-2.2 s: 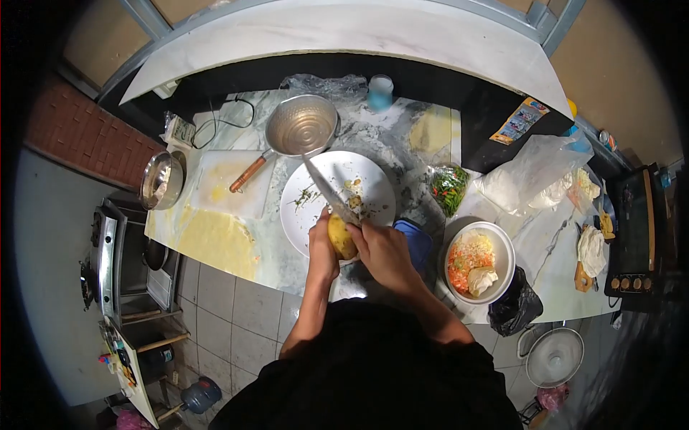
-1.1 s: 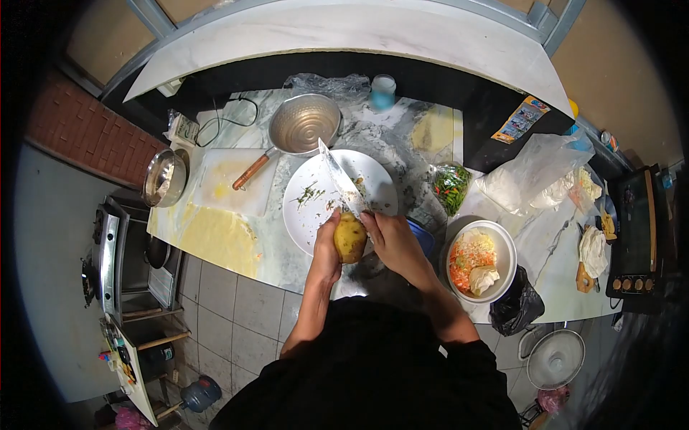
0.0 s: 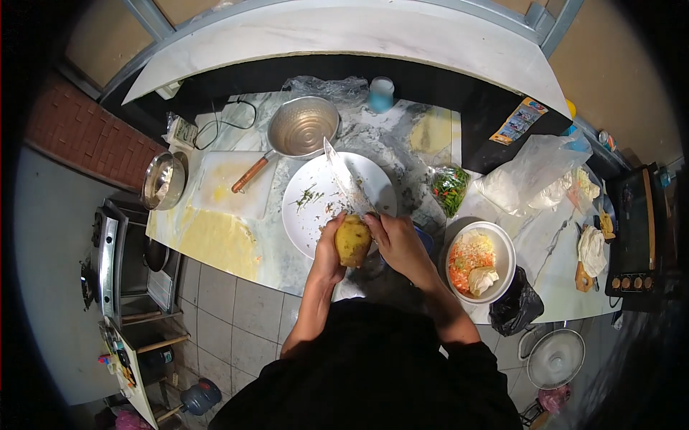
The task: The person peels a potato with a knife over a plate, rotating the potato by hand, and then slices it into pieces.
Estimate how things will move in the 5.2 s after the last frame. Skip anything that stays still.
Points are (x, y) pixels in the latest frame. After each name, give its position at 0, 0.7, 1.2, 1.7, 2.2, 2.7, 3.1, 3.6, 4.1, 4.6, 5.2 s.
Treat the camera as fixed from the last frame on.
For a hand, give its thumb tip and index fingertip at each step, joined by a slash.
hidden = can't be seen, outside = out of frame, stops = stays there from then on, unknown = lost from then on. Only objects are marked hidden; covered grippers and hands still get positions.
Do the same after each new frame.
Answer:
large kitchen knife: (355, 197) (344, 211) (347, 204) (347, 202) (341, 210) (348, 199) (348, 203) (351, 206) (363, 199) (372, 204) (380, 207)
left hand: (337, 214)/(356, 216) (335, 217)/(355, 213) (338, 218)/(356, 218) (339, 219)/(356, 216) (339, 219)/(357, 216) (343, 220)/(362, 217) (342, 220)/(360, 217) (342, 217)/(361, 218) (338, 218)/(353, 227) (343, 231)/(344, 223) (372, 243)/(346, 214)
right hand: (365, 219)/(374, 229) (359, 227)/(368, 235) (360, 224)/(372, 231) (358, 229)/(368, 233) (357, 227)/(370, 232) (361, 226)/(373, 230) (362, 224)/(375, 230) (363, 226)/(372, 236) (369, 220)/(377, 236) (374, 214)/(371, 245) (383, 222)/(376, 232)

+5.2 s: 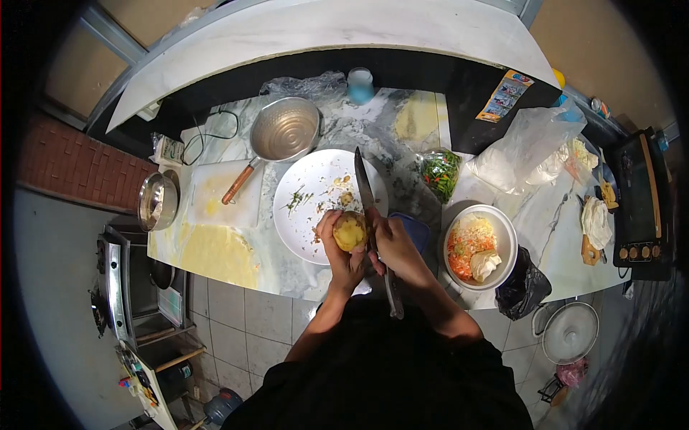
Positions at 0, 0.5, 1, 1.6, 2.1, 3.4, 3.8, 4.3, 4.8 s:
yellow potato: (350, 231) (351, 237) (342, 244) (341, 245) (341, 242) (334, 227) (321, 205) stops
large kitchen knife: (368, 202) (371, 204) (358, 211) (349, 210) (344, 208) (346, 206) (347, 191) (341, 192) (359, 188)
left hand: (362, 242)/(333, 214) (348, 244)/(339, 211) (322, 234)/(337, 216) (326, 232)/(337, 213) (326, 230)/(337, 213) (317, 211)/(335, 203) (293, 200)/(317, 186) (292, 186)/(316, 183) (331, 197)/(318, 184)
right hand: (372, 217)/(367, 228) (378, 220)/(373, 249) (363, 227)/(363, 251) (356, 227)/(359, 243) (353, 226)/(358, 244) (357, 224)/(362, 241) (354, 207)/(364, 221) (343, 211)/(353, 219) (358, 207)/(368, 216)

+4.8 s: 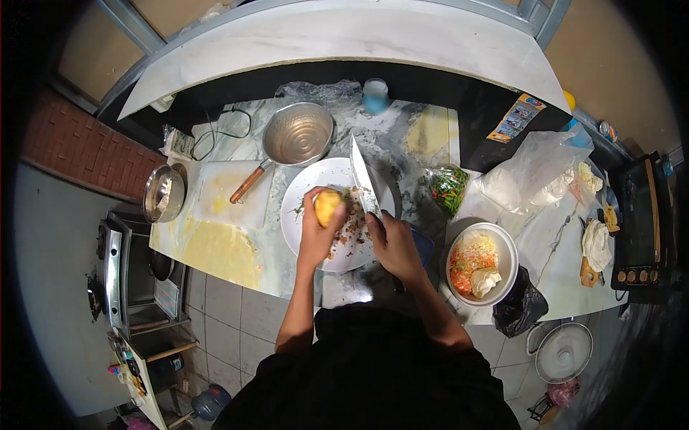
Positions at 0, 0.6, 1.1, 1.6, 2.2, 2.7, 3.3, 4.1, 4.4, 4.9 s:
yellow potato: (329, 207) (326, 223) (328, 228) (331, 230) (334, 231) (335, 234) (339, 234) (336, 236) (340, 238) (341, 241)
large kitchen knife: (369, 199) (349, 206) (323, 226) (349, 202) (349, 202) (354, 203) (345, 211) stops
left hand: (341, 206)/(328, 192) (300, 211)/(327, 211) (301, 212)/(333, 217) (303, 212)/(333, 215) (311, 217)/(331, 211) (316, 221)/(331, 212) (340, 226)/(343, 216) (324, 222)/(339, 228) (332, 223)/(343, 227) (333, 226)/(345, 229)
right hand: (367, 217)/(376, 227) (354, 230)/(359, 235) (339, 242)/(350, 248) (352, 223)/(363, 231) (356, 223)/(366, 230) (357, 228)/(367, 233) (354, 232)/(364, 239) stops

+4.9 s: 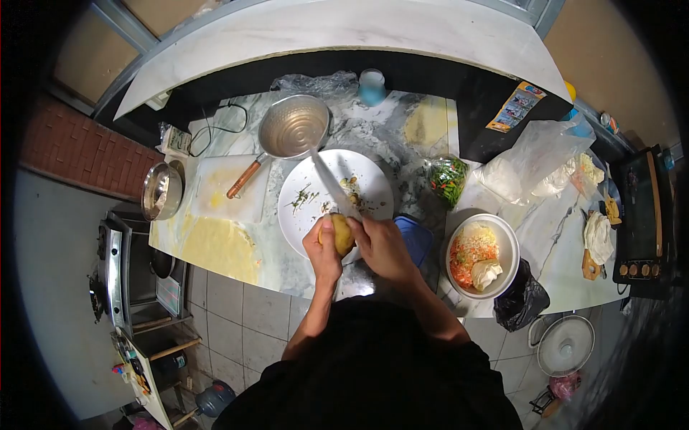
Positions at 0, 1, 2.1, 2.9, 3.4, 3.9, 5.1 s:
yellow potato: (338, 234) (332, 237) (334, 233) (335, 230) (341, 234) (339, 236) (310, 215)
large kitchen knife: (342, 201) (336, 209) (338, 209) (346, 202) (356, 197) (335, 211) (366, 244)
left hand: (329, 219)/(343, 221) (326, 225)/(332, 217) (317, 223)/(331, 214) (321, 216)/(334, 220) (317, 213)/(343, 217) (309, 214)/(345, 220) (331, 220)/(314, 196)
right hand: (349, 224)/(358, 234) (346, 232)/(357, 238) (347, 233)/(357, 239) (354, 225)/(362, 233) (358, 220)/(364, 225) (350, 231)/(366, 239) (384, 265)/(393, 267)

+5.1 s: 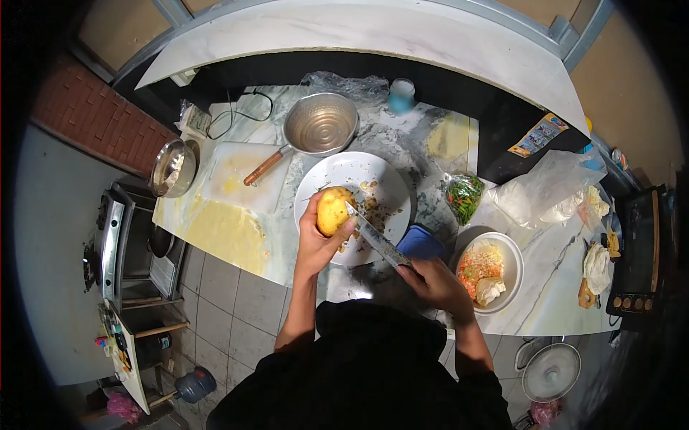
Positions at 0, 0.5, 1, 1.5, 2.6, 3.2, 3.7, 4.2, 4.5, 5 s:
yellow potato: (335, 212) (334, 212) (337, 218) (340, 221) (344, 223) (346, 221) (354, 225) stops
large kitchen knife: (385, 247) (387, 253) (402, 254) (401, 253) (401, 257) (394, 256) (393, 250) (393, 237) (389, 237) (382, 239)
left hand: (356, 219)/(341, 194) (359, 220)/(342, 195) (363, 226)/(349, 204) (368, 228)/(350, 208) (369, 232)/(357, 213) (374, 226)/(355, 208) (381, 234)/(364, 216) (387, 242)/(367, 212) (387, 241)/(367, 214) (387, 236)/(367, 218)
right hand: (400, 270)/(408, 272) (403, 274)/(413, 277) (420, 271)/(440, 273) (420, 270)/(442, 272) (420, 273)/(440, 270) (410, 276)/(420, 277) (411, 269)/(425, 267) (412, 261)/(426, 261) (407, 259)/(420, 259) (401, 260)/(414, 258)

